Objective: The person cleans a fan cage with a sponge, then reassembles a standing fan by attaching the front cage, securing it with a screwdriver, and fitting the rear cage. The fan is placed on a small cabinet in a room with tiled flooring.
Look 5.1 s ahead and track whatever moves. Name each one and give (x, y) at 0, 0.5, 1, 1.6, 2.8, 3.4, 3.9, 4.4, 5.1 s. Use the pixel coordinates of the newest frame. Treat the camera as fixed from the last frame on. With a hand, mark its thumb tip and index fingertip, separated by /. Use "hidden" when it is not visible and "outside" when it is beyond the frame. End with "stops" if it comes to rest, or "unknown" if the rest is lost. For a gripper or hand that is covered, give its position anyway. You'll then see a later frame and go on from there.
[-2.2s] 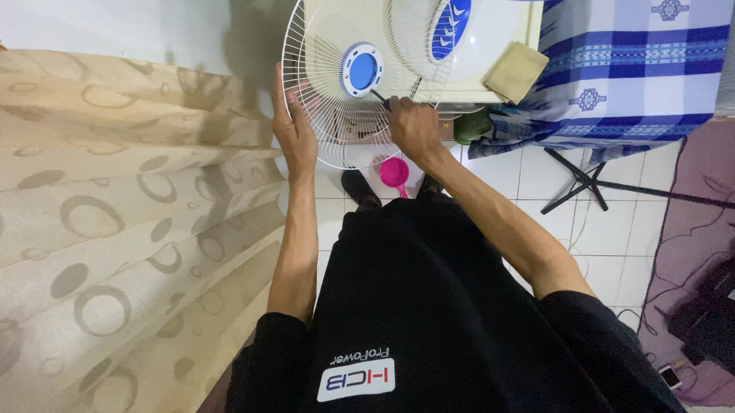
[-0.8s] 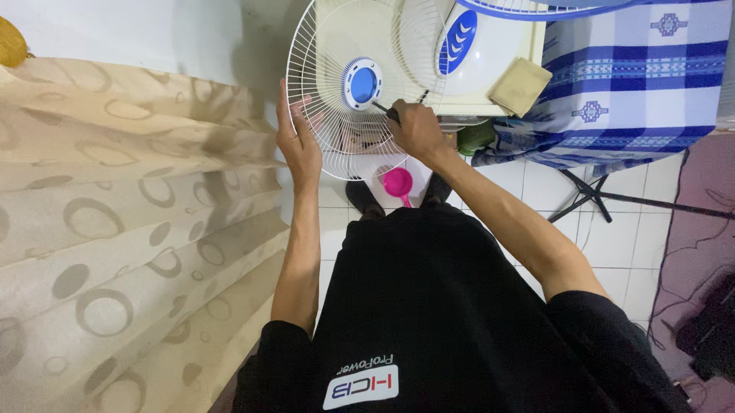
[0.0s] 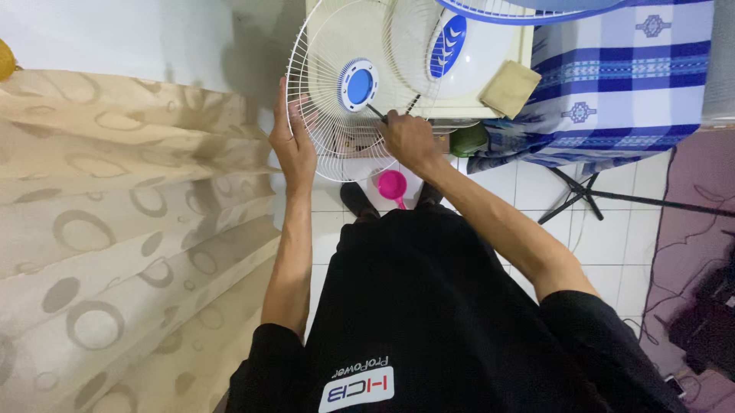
white wire front fan cage with blue cap: (358, 86) (362, 85) (361, 91) (366, 92) (372, 96) (366, 89) (264, 81) (261, 82) (348, 114)
black-handled screwdriver: (381, 116) (385, 117) (381, 111) (373, 117) (383, 119) (385, 114) (405, 91) (378, 104) (397, 103)
left hand: (296, 107)/(287, 78) (299, 107)/(290, 79) (297, 109)/(288, 82) (279, 122)/(265, 95) (308, 124)/(299, 95) (273, 119)/(265, 92) (190, 148)/(175, 136) (181, 143)/(163, 127) (228, 130)/(221, 106)
right hand: (380, 126)/(395, 128) (381, 124)/(395, 123) (383, 120)/(384, 107) (377, 127)/(380, 109) (376, 128)/(384, 117) (384, 122)/(386, 111) (408, 98)/(408, 85) (390, 111)/(384, 100) (428, 152)/(446, 125)

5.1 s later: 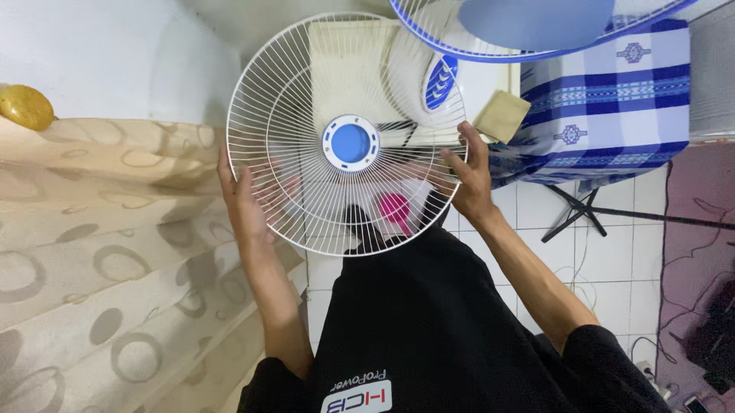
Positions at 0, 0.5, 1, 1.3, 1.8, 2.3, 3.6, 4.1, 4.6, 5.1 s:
white wire front fan cage with blue cap: (350, 143) (431, 164) (481, 96) (490, 130) (548, 125) (507, 125) (517, 99) (567, 76) (590, 2) (582, 27)
left hand: (240, 162)/(233, 140) (292, 180)/(261, 133) (397, 104)/(347, 64) (406, 111)/(360, 63) (392, 145)/(384, 127) (384, 175)/(386, 146) (357, 91)/(352, 89) (430, 71)/outside outside outside
right hand: (427, 175)/(442, 149) (522, 167)/(558, 128) (651, 150)/(629, 142) (695, 109)/(648, 140) outside outside/(688, 101) (688, 94)/(718, 46) outside outside outside

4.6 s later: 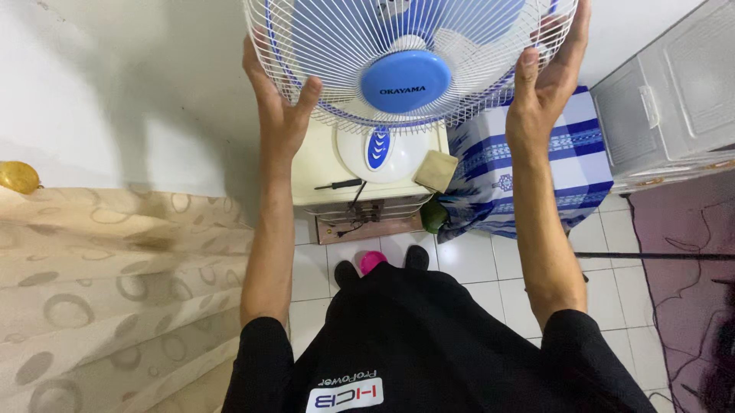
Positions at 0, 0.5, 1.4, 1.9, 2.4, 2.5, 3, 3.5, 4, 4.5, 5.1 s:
white wire front fan cage with blue cap: (404, 78) (415, 91) (456, 122) (454, 127) (322, 197) (296, 200) (283, 145) (290, 132) (300, 129) (305, 138) (308, 138)
blue and white fan with blades and rear cage: (408, 44) (408, 44) (413, 53) (419, 49) (396, 60) stops
left hand: (317, 86)/(257, 31) (278, 80)/(271, 46) (309, 84)/(305, 87) (309, 87)/(300, 77) (254, 204)/(238, 193) (235, 211)/(224, 205) (256, 158)/(257, 151) (274, 142)/(262, 145) (292, 143)/(271, 147) (292, 147)/(268, 147) (298, 155)/(271, 151)
right hand: (524, 55)/(578, 12) (547, 61)/(557, 36) (564, 111)/(558, 93) (564, 112)/(558, 99) (410, 177)/(417, 160) (380, 184)/(386, 167) (339, 135)/(352, 111) (344, 130)/(361, 115) (354, 129)/(365, 114) (361, 146)/(386, 123) (366, 151)/(394, 129)

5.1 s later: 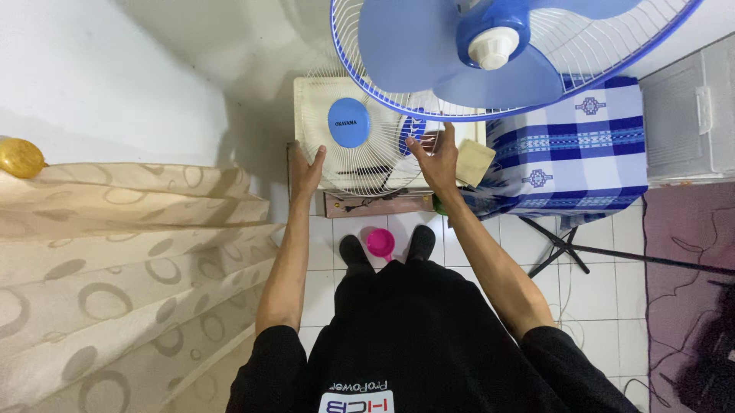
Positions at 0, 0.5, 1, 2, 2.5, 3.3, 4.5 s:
white wire front fan cage with blue cap: (349, 123) (345, 133) (416, 187) (638, 143) (641, 133) (687, 147) (687, 147)
blue and white fan with blades and rear cage: (493, 48) (493, 48) (493, 48) (493, 48) (493, 48) (493, 48) outside
left hand: (328, 136)/(296, 128) (300, 142)/(299, 142) (336, 182)/(329, 175) (577, 151)/(551, 144) (566, 145)/(531, 130) (427, 131)/(413, 121) (382, 61)/(377, 55)
right hand: (407, 139)/(439, 115) (423, 150)/(430, 140) (484, 194)/(482, 170) (632, 155)/(661, 142) (633, 143)/(667, 132) (584, 113)/(590, 95) outside

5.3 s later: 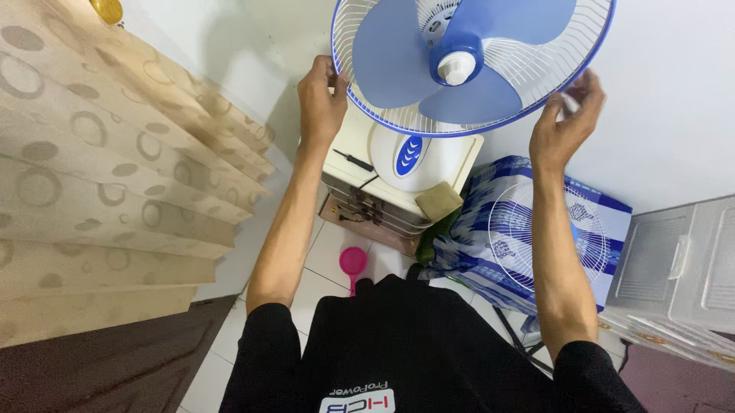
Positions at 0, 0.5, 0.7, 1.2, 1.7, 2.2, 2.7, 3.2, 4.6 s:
blue and white fan with blades and rear cage: (456, 67) (460, 60) (457, 60) (459, 61) (453, 60) (456, 68) (449, 70) (450, 65) (448, 87)
left hand: (345, 73)/(341, 70) (338, 36)/(340, 22) (337, 50)/(336, 33) (341, 64)/(337, 44) (345, 88)/(339, 64) (384, 127)/(383, 113) (383, 124)/(378, 108) (381, 117)/(377, 106) outside
right hand: (559, 93)/(587, 65) (364, 36)/(364, 5) (353, 39)/(357, 8) (349, 58)/(356, 41) (350, 59)/(353, 33) (417, 152)/(419, 137) (396, 130)/(405, 129) (408, 146)/(416, 129) outside

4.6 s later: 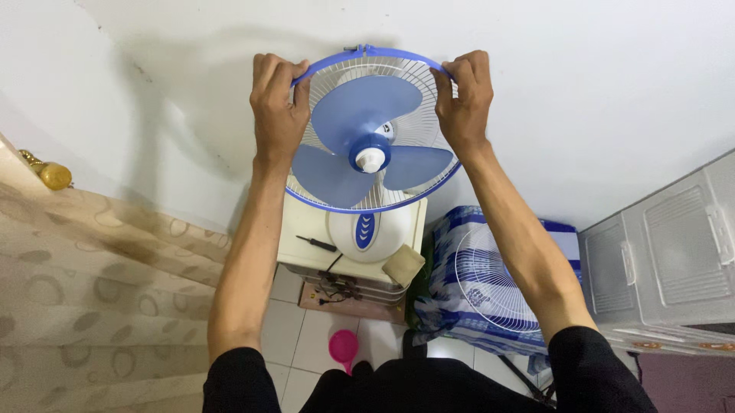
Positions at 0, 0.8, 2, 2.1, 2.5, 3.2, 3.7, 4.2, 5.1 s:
white wire front fan cage with blue cap: (500, 275) (500, 275) (500, 275) (588, 249) (587, 240) (601, 267) (515, 320) (356, 281) (362, 163)
blue and white fan with blades and rear cage: (370, 158) (366, 151) (373, 143) stops
left hand: (312, 73)/(307, 73) (265, 119)/(253, 100) (482, 268)/(466, 253) (487, 262)/(468, 249) (496, 245)/(466, 239) (456, 250)/(461, 274) (384, 264)/(371, 252) (280, 225)/(266, 192) (279, 152)/(260, 125)
right hand: (434, 67)/(444, 67) (466, 129)/(476, 120) (557, 297)/(563, 288) (562, 289)/(571, 280) (559, 267)/(574, 263) (584, 279)/(578, 277) (530, 266)/(532, 245) (463, 219)/(490, 185) (454, 149)/(487, 118)

